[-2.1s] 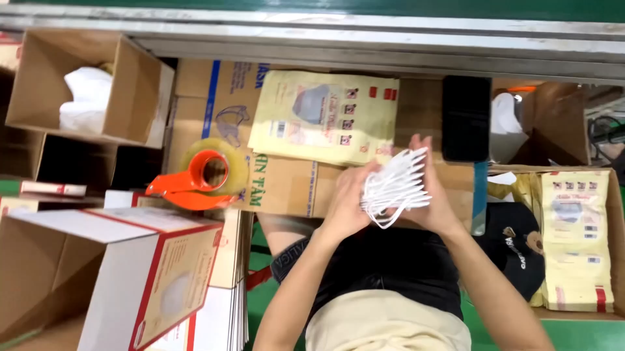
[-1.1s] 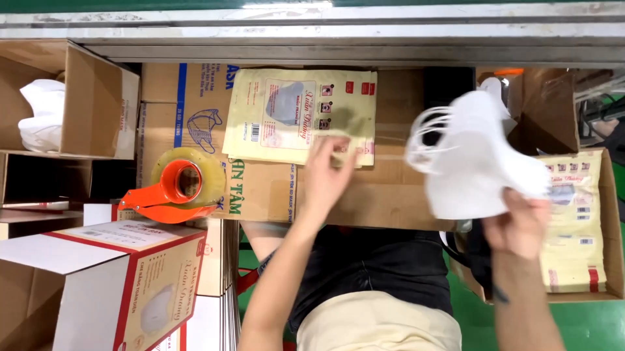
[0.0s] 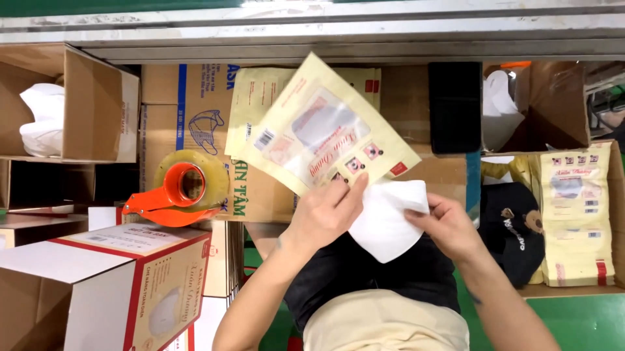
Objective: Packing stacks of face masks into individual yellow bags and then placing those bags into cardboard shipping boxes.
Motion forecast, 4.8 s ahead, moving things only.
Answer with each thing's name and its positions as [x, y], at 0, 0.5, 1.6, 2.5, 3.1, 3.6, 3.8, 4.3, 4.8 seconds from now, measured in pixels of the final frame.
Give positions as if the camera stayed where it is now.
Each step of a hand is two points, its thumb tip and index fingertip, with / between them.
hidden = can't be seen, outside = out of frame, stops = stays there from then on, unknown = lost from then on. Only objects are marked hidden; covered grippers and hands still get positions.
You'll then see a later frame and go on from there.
stack of white face masks: [389, 216] [356, 183] hidden hidden hidden hidden hidden hidden hidden
stack of white face masks: hidden hidden hidden outside outside [417, 175] [412, 180] [401, 191] [493, 168]
yellow mask bag: [327, 132] [363, 178] [340, 215] [187, 107] stops
left hand: [357, 192]/[365, 174] [414, 246]/[416, 229] [346, 203]/[350, 196] [164, 100]/[151, 92] [330, 140]/[322, 102] [387, 199]/[374, 152] [384, 203]/[374, 160] [384, 198]/[377, 185] [359, 142]/[353, 135]
right hand: [409, 217]/[403, 195] [402, 196]/[393, 190] [372, 199]/[370, 191] [382, 103]/[393, 51] outside [421, 227]/[456, 144] [402, 225]/[443, 140] [384, 223]/[413, 155] [511, 201]/[516, 179]

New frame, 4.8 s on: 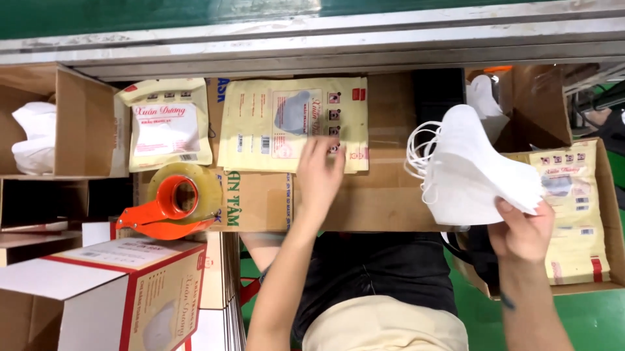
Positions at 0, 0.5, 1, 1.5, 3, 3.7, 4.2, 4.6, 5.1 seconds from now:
stack of white face masks: [474, 171] [460, 179] [408, 216] [415, 220] hidden hidden hidden hidden hidden
yellow mask bag: [294, 125] [289, 125] [328, 132] [328, 181] [374, 220] [377, 198] [181, 119] [175, 134] [175, 142]
orange tape dispenser with tape roll: [176, 201] [176, 201] [176, 201] [176, 201] [176, 201] [176, 201] [176, 201] [176, 201] [173, 227]
left hand: [344, 151]/[338, 144] [346, 126]/[334, 116] [362, 196]/[370, 178] [361, 203]/[367, 188] [381, 209]/[384, 195] [350, 218]/[345, 195] [162, 122]/[142, 107] [161, 134]/[133, 108] [224, 220]/[180, 207]
right hand: [494, 202]/[497, 180] [483, 208]/[487, 186] [420, 210]/[416, 190] [427, 199]/[409, 195] [399, 212]/[396, 192] [439, 195]/[433, 188] [438, 191]/[441, 167] [433, 193]/[432, 175] [392, 193]/[391, 182]

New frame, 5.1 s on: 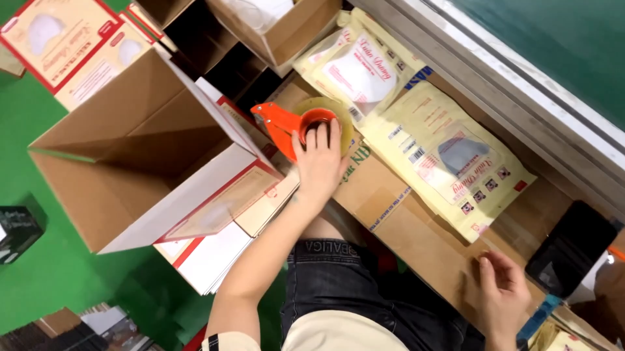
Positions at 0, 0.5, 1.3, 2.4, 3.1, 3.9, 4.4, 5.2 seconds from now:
stack of white face masks: hidden hidden hidden outside [490, 268] [503, 268] [488, 248] [582, 322]
yellow mask bag: [449, 158] [449, 158] [449, 158] [449, 158] [449, 158] [449, 158] [449, 158] [462, 149]
left hand: [347, 158]/[333, 120] [336, 169]/[321, 126] [407, 185]/[419, 163] [420, 243]/[430, 235] [463, 267]/[464, 247] [483, 283]/[506, 251] [495, 261]/[492, 238] [504, 196]/[502, 184]
right hand: [484, 263]/[491, 254] [478, 258]/[486, 250] [471, 256]/[478, 248] outside [492, 318]/[588, 282] [465, 288]/[552, 249] [476, 288]/[556, 266] outside/[608, 349]

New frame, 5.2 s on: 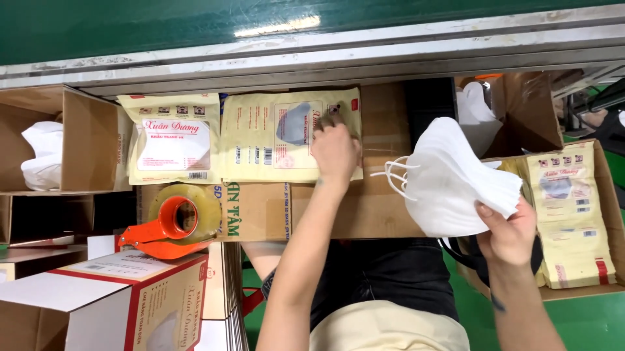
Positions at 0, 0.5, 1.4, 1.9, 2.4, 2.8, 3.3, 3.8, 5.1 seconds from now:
stack of white face masks: [457, 180] [444, 187] [424, 167] [438, 164] [446, 162] [351, 187] [332, 190] [384, 207] [449, 180]
yellow mask bag: [291, 135] [311, 132] [311, 132] [311, 132] [311, 132] [311, 132] [311, 132] [311, 132] [310, 123]
single white face mask: hidden hidden [259, 172] [223, 144] [42, 141] stops
single white face mask: [477, 115] [477, 115] [477, 115] [477, 115] [477, 115] [477, 115] [463, 117] [397, 178] hidden
left hand: [347, 139]/[337, 132] [354, 176]/[353, 155] [233, 175]/[209, 179] [204, 174]/[194, 163] [174, 158]/[103, 148] [355, 221]/[351, 207] [329, 217]/[322, 191] [362, 235]/[360, 179] [347, 157]/[338, 145]
right hand: [481, 204]/[486, 184] [473, 198]/[466, 170] [456, 183]/[437, 153] unknown

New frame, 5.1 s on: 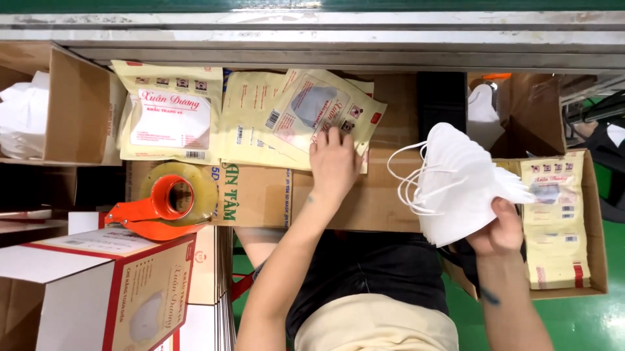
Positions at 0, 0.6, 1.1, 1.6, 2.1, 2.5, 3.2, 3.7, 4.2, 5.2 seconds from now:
stack of white face masks: [463, 185] [416, 197] [405, 212] [358, 197] hidden hidden hidden hidden hidden hidden
stack of white face masks: hidden hidden hidden hidden hidden hidden hidden outside outside [407, 174]
yellow mask bag: [322, 115] [351, 126] [343, 142] [382, 198] [364, 226] [364, 229] [180, 114] [175, 112] stops
left hand: [358, 154]/[349, 140] [362, 175]/[362, 154] [372, 200]/[381, 177] [423, 251]/[424, 213] [371, 213]/[368, 205] [359, 224]/[351, 217] [170, 124]/[146, 103] [228, 128]/[184, 86] [294, 158]/[280, 124] [391, 204]/[388, 162]
right hand: [502, 201]/[482, 171] [462, 202]/[443, 177] [412, 199]/[410, 181] [408, 212]/[410, 189] [389, 210]/[385, 196] [384, 210]/[376, 200] [412, 191]/[416, 159] [413, 7]/outside outside [393, 205]/[450, 132]

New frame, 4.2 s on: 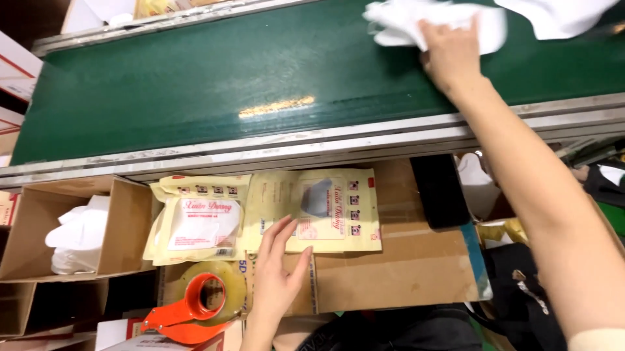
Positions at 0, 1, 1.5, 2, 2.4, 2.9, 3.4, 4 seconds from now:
stack of white face masks: [435, 24] [409, 253] [404, 269] [474, 238] [468, 238] [412, 288] [390, 267] hidden
yellow mask bag: [312, 210] [312, 210] [312, 210] [312, 210] [306, 211] [347, 221] [397, 263] [398, 302]
left hand: [306, 250]/[292, 222] [401, 282]/[390, 243] [394, 273]/[378, 256] [374, 235]/[366, 227] [364, 214]/[350, 200] [356, 252]/[359, 241] [448, 327]/[452, 300] [390, 289]/[393, 278]
right hand: [425, 54]/[425, 27] [403, 283]/[438, 210] [396, 299]/[415, 229] [505, 265]/[500, 241] [502, 263]/[496, 243] [441, 277]/[426, 257] [434, 281]/[425, 258] [413, 283]/[406, 269]

